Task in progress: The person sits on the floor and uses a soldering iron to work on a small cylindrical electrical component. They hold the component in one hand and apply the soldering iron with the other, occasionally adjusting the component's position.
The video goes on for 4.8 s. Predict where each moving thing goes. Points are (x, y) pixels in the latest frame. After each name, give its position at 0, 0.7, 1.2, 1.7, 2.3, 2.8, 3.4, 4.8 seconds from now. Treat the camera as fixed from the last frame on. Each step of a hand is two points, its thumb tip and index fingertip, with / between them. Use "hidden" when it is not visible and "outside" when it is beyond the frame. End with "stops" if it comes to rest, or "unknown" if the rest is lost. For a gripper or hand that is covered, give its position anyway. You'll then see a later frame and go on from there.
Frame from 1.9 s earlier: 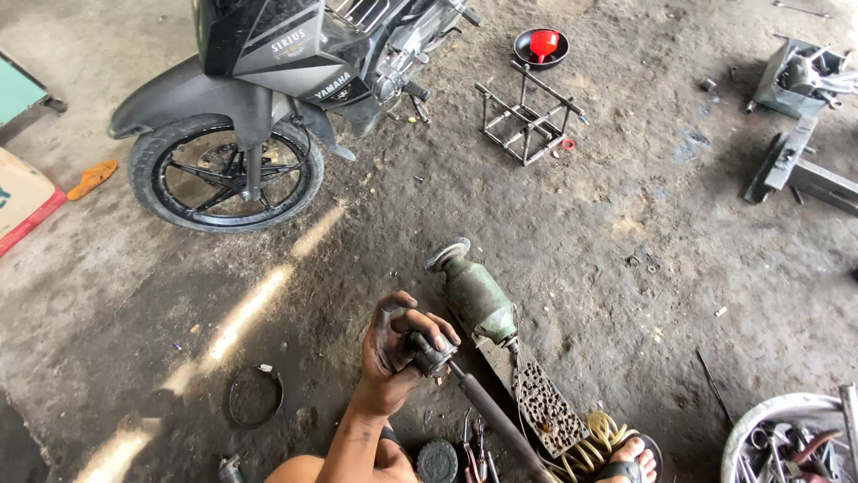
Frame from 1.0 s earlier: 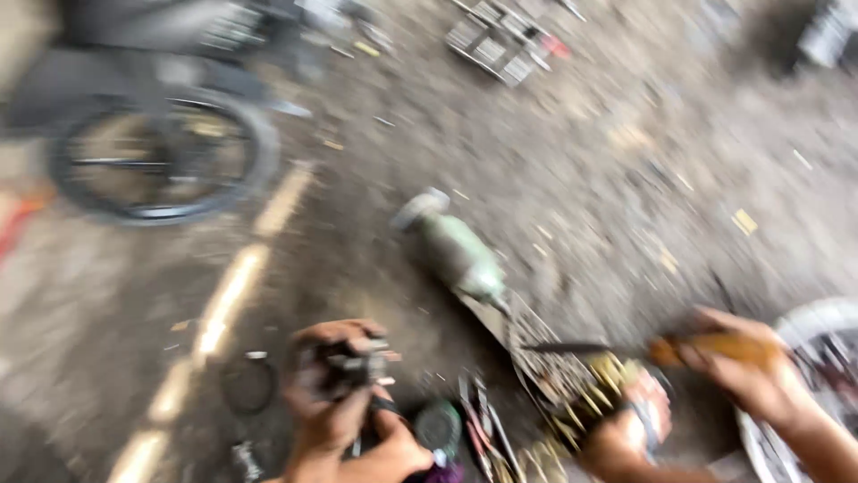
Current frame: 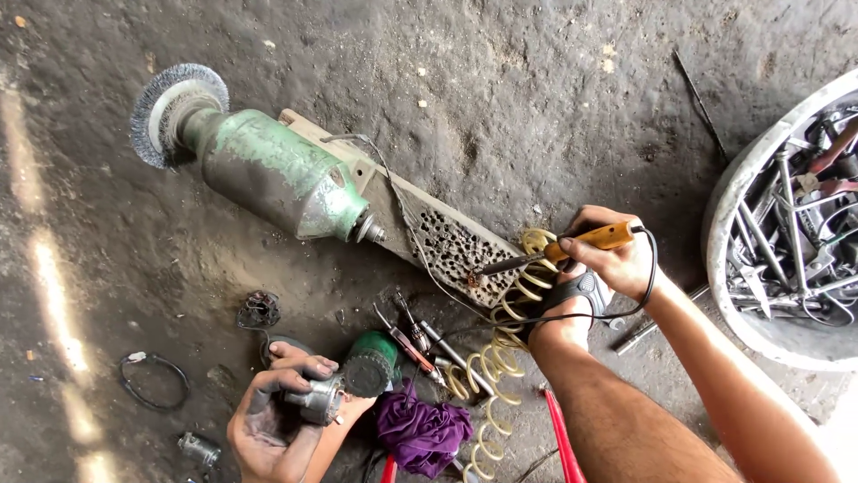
orange-handled soldering iron: (552, 251) (553, 272) (546, 286) (509, 374) (512, 392) (507, 425) (509, 425) (502, 419)
small cylindrical metal electrical component: (318, 400) (313, 403) (310, 400) (317, 417) (323, 421) (321, 420) (319, 421) (309, 431)
left hand: (314, 430)/(303, 396) (313, 430)/(297, 395) (318, 429)/(291, 394) (329, 439)/(294, 425) (338, 441)/(294, 433) (331, 436)/(290, 434) (331, 437)/(289, 437) (318, 443)/(283, 442)
right hand: (567, 248)/(575, 250) (575, 281)/(576, 268) (571, 294)/(566, 284) (553, 384)/(533, 369) (551, 410)/(536, 389) (547, 460)/(531, 441) (553, 452)/(538, 439) (531, 434)/(522, 414)

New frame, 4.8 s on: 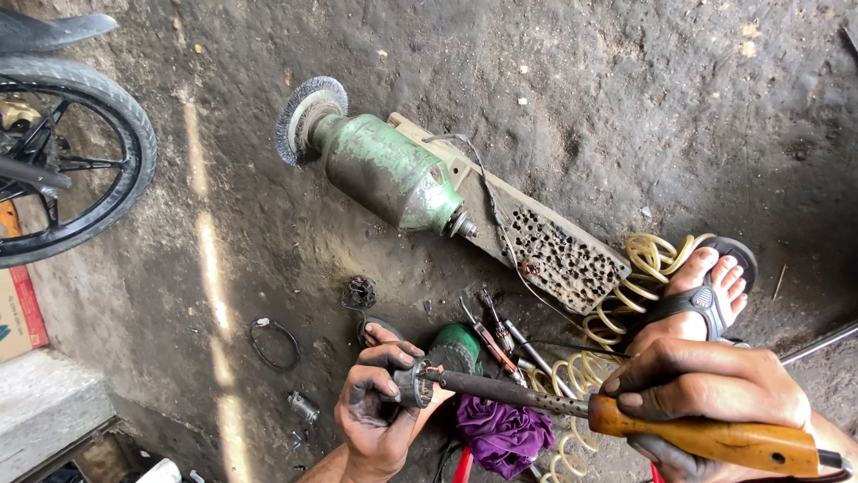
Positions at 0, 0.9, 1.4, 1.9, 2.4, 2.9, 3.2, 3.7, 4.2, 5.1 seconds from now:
orange-handled soldering iron: (606, 415) (631, 395) (653, 382) (656, 379) (652, 379) (645, 382) (649, 382) (641, 388) stops
small cylindrical metal electrical component: (413, 385) (412, 369) (438, 396) stops
left hand: (421, 397)/(391, 391) (427, 402)/(390, 373) (452, 417)/(404, 401) (452, 422)/(408, 401) (451, 426)/(408, 399) (452, 419)/(410, 400) (452, 418)/(410, 398) (452, 420)/(410, 399) (449, 424)/(409, 400) (456, 422)/(415, 400)
right hand: (640, 438)/(631, 415) (682, 436)/(677, 403) (704, 421)/(680, 388) (703, 423)/(676, 390) (694, 416)/(667, 387) (655, 418)/(656, 394) (655, 423)/(652, 400) (659, 432)/(647, 405) (655, 443)/(654, 420) (649, 434)/(651, 407)

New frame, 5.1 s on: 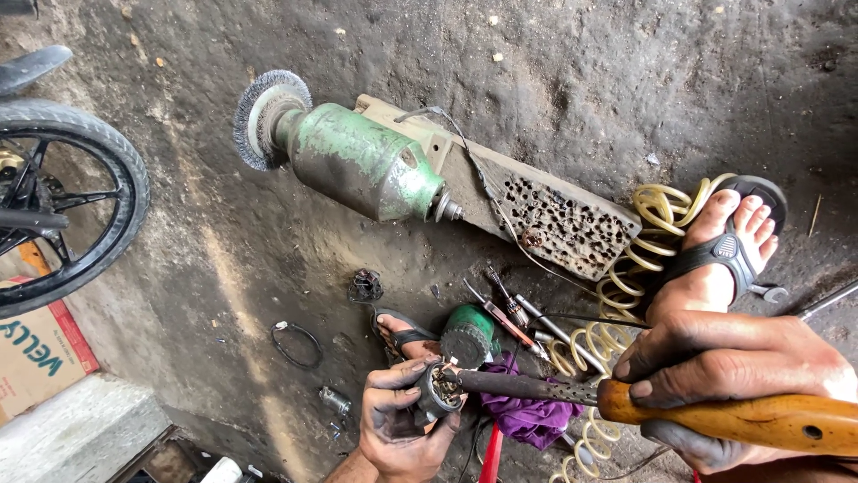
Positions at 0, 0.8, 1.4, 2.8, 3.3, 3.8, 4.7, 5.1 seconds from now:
orange-handled soldering iron: (611, 400) (630, 374) (668, 216) (658, 21) (669, 13) stops
small cylindrical metal electrical component: (440, 389) (437, 373) (464, 313) (467, 248) (465, 244) (457, 233) stops
small brown lump of rosin flux: (530, 239) (530, 239) (530, 239) hidden hidden hidden (534, 259) (527, 270)
left hand: (457, 412)/(410, 397) (453, 395)/(410, 379) (477, 330)/(459, 298) (481, 260)/(460, 233) (477, 256)/(460, 229) (471, 243)/(442, 221) (513, 277)/(512, 253) (508, 279)/(505, 260)
right hand: (640, 428)/(639, 402) (698, 398)/(673, 366) (696, 207)/(701, 205) (695, 58)/(690, 54) (763, 107)/(776, 97) (559, 226)/(536, 206) (538, 287)/(534, 240) (540, 298)/(534, 265)

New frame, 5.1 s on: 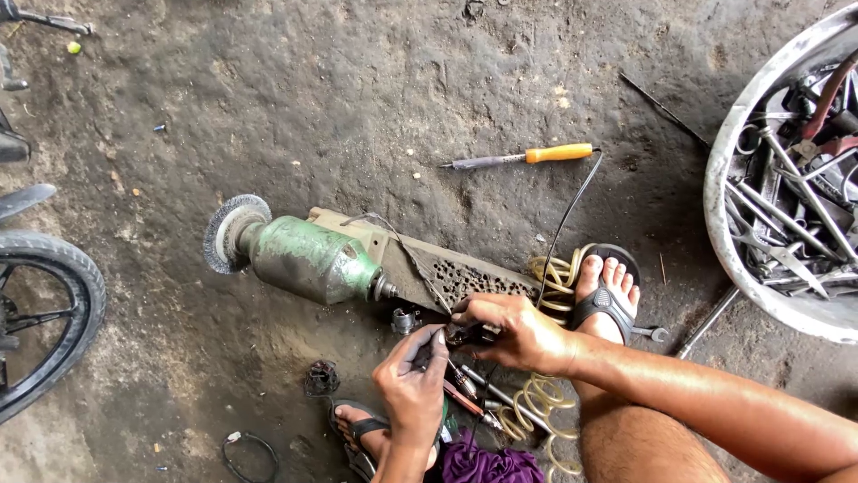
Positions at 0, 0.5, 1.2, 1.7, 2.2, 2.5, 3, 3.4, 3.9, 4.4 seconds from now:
small cylindrical metal electrical component: (404, 322) (404, 322) (404, 322) (399, 327) (404, 336) (397, 372) (403, 426) (399, 430) (390, 439) (387, 440)
small brown lump of rosin flux: (459, 333) hidden hidden (476, 299) (478, 307) stops
left hand: (445, 342)/(441, 328) (409, 330)/(420, 328) (467, 335)/(470, 329) (422, 324)/(397, 320) (417, 339)/(398, 322) (409, 380)/(390, 353) (419, 433)/(389, 409) (423, 434)/(398, 407) stops
right hand: (473, 357)/(462, 327) (491, 308)/(485, 292) (480, 328)/(477, 323) (488, 306)/(486, 296) (501, 300)/(501, 288) (490, 308)/(487, 292) (440, 430)/(426, 415) (427, 431)/(409, 414) (425, 428)/(407, 414) (426, 423)/(407, 412)

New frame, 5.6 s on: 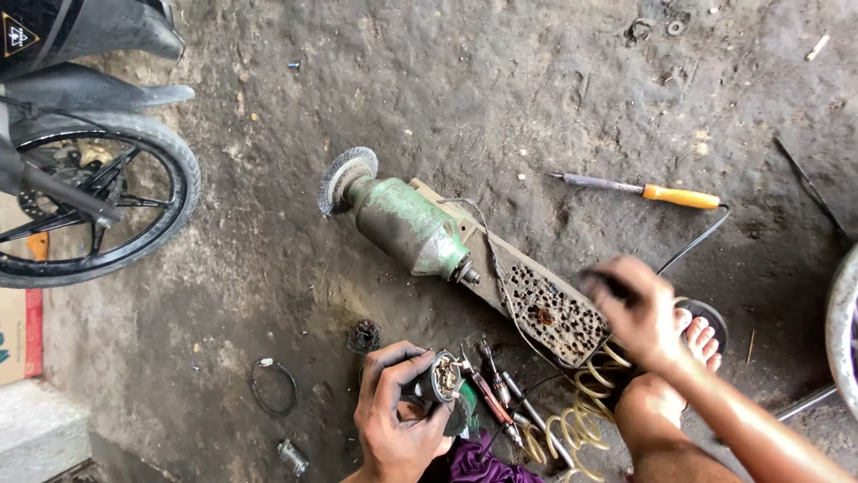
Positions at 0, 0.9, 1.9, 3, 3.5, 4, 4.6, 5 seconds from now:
small cylindrical metal electrical component: (440, 380) (446, 385) (438, 389) (428, 378) (412, 388) (380, 345) (386, 349) (398, 345)
left hand: (449, 395)/(429, 359) (460, 400)/(439, 361) (453, 409)/(435, 369) (441, 399)/(427, 357) (419, 410)/(425, 373) (400, 362)/(384, 337) (409, 370)/(382, 332) (420, 371)/(390, 330)
right hand: (589, 290)/(584, 278) (486, 391)/(463, 366) (477, 386)/(470, 363) (484, 324)/(461, 360) (483, 301)/(454, 348) (534, 272)/(459, 315) (522, 272)/(500, 281) (572, 292)/(558, 281)

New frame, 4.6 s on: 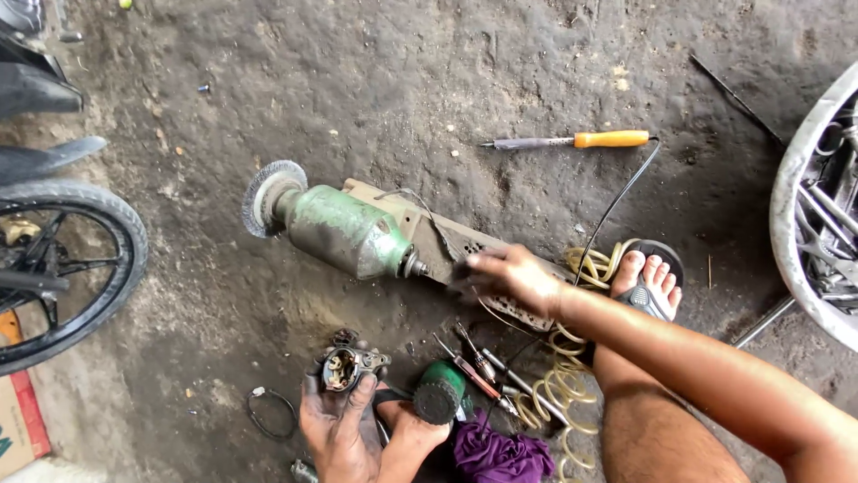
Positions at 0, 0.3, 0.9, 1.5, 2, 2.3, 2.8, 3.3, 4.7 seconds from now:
small cylindrical metal electrical component: (345, 369) (355, 363) (366, 367) (366, 363) (358, 372) (380, 383) (415, 405) stops
small brown lump of rosin flux: (507, 287) (507, 287) hidden hidden hidden hidden (447, 360) (428, 370) (423, 383)
left hand: (371, 385)/(338, 353) (382, 384)/(345, 350) (394, 387)/(352, 348) (397, 385)/(351, 345) (390, 392)/(345, 353) (382, 396)/(372, 358) (449, 392)/(431, 348) (434, 385)/(434, 353) (435, 400)/(424, 372)
right hand: (472, 258)/(456, 270) (541, 258)/(525, 250) (543, 270)/(526, 261) (542, 271)/(541, 269) (524, 278)/(523, 273) (510, 312)/(492, 306) (459, 351)/(451, 345) (454, 377)/(447, 356) (464, 388)/(437, 370)

